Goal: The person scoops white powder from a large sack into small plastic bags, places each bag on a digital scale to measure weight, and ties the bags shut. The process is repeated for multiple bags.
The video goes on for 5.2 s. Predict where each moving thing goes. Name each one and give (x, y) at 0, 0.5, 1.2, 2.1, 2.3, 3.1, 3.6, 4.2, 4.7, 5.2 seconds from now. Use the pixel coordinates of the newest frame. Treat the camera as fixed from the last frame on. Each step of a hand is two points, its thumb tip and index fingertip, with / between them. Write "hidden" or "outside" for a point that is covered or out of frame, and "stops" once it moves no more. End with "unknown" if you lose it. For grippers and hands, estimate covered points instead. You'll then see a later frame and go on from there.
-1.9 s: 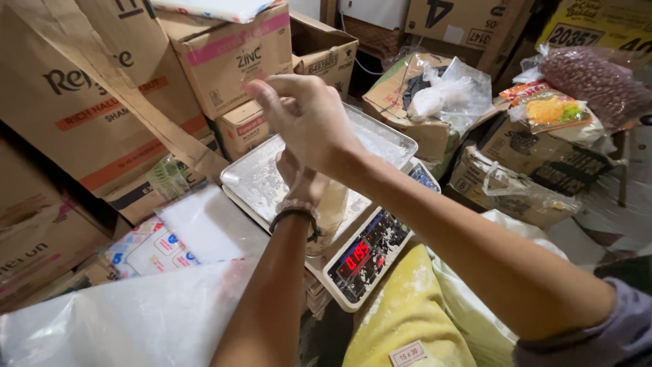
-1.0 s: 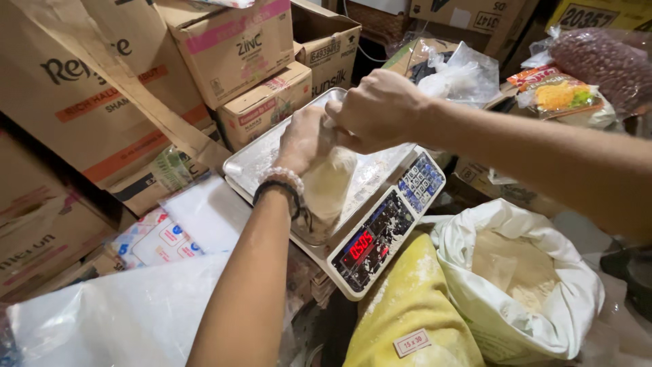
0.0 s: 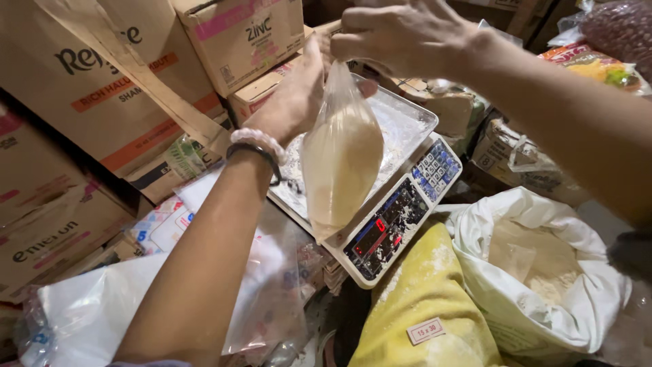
small clear plastic bag of powder: (341, 158) (352, 147) (340, 151) (315, 157) (324, 167) (332, 168) (328, 166) (330, 168) (334, 164) (320, 169)
left hand: (358, 81)/(349, 61) (331, 101)/(345, 94) (325, 90)/(322, 97) (313, 111)/(304, 117) (315, 133)/(308, 128) (320, 130)/(326, 115) (323, 114)/(320, 112) (322, 108)/(321, 112) (315, 103)/(318, 116) (322, 97)/(319, 109)
right hand: (358, 55)/(337, 57) (352, 72)/(343, 65) (337, 86)/(333, 103) (328, 102)/(329, 95) (322, 121)/(325, 81) (323, 119)/(329, 94) (329, 104)/(331, 107) (329, 102)/(335, 103) (328, 108)/(332, 101) (329, 134)/(330, 124)

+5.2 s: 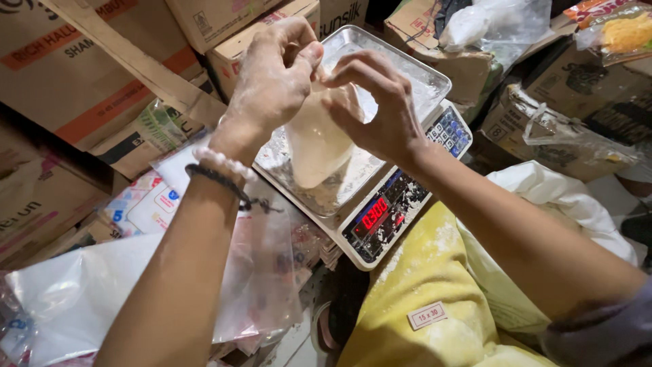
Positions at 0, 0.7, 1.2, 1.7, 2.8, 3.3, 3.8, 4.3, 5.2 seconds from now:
small clear plastic bag of powder: (320, 138) (329, 141) (335, 131) (341, 122) (577, 178) outside outside outside outside
left hand: (323, 47)/(318, 63) (314, 83)/(321, 58) (327, 76)/(325, 66) (318, 71)/(329, 67) (638, 103)/(621, 115) outside outside outside outside
right hand: (331, 94)/(333, 82) (324, 63)/(331, 66) (310, 51)/(327, 59) (342, 53)/(345, 59) (499, 163)/(455, 147) (595, 243)/(549, 212) outside/(638, 266) outside outside

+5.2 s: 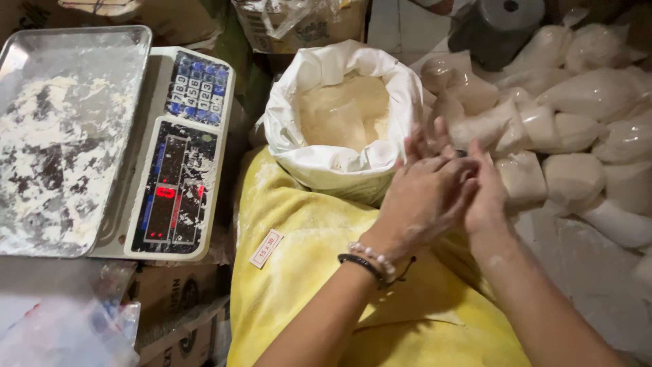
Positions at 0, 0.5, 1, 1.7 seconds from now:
left hand: (474, 187)/(471, 168) (403, 209)/(407, 195) (326, 181)/(334, 176) (303, 119)/(265, 108)
right hand: (478, 136)/(438, 117) (405, 163)/(372, 161) (381, 160)/(363, 156) (358, 111)/(374, 66)

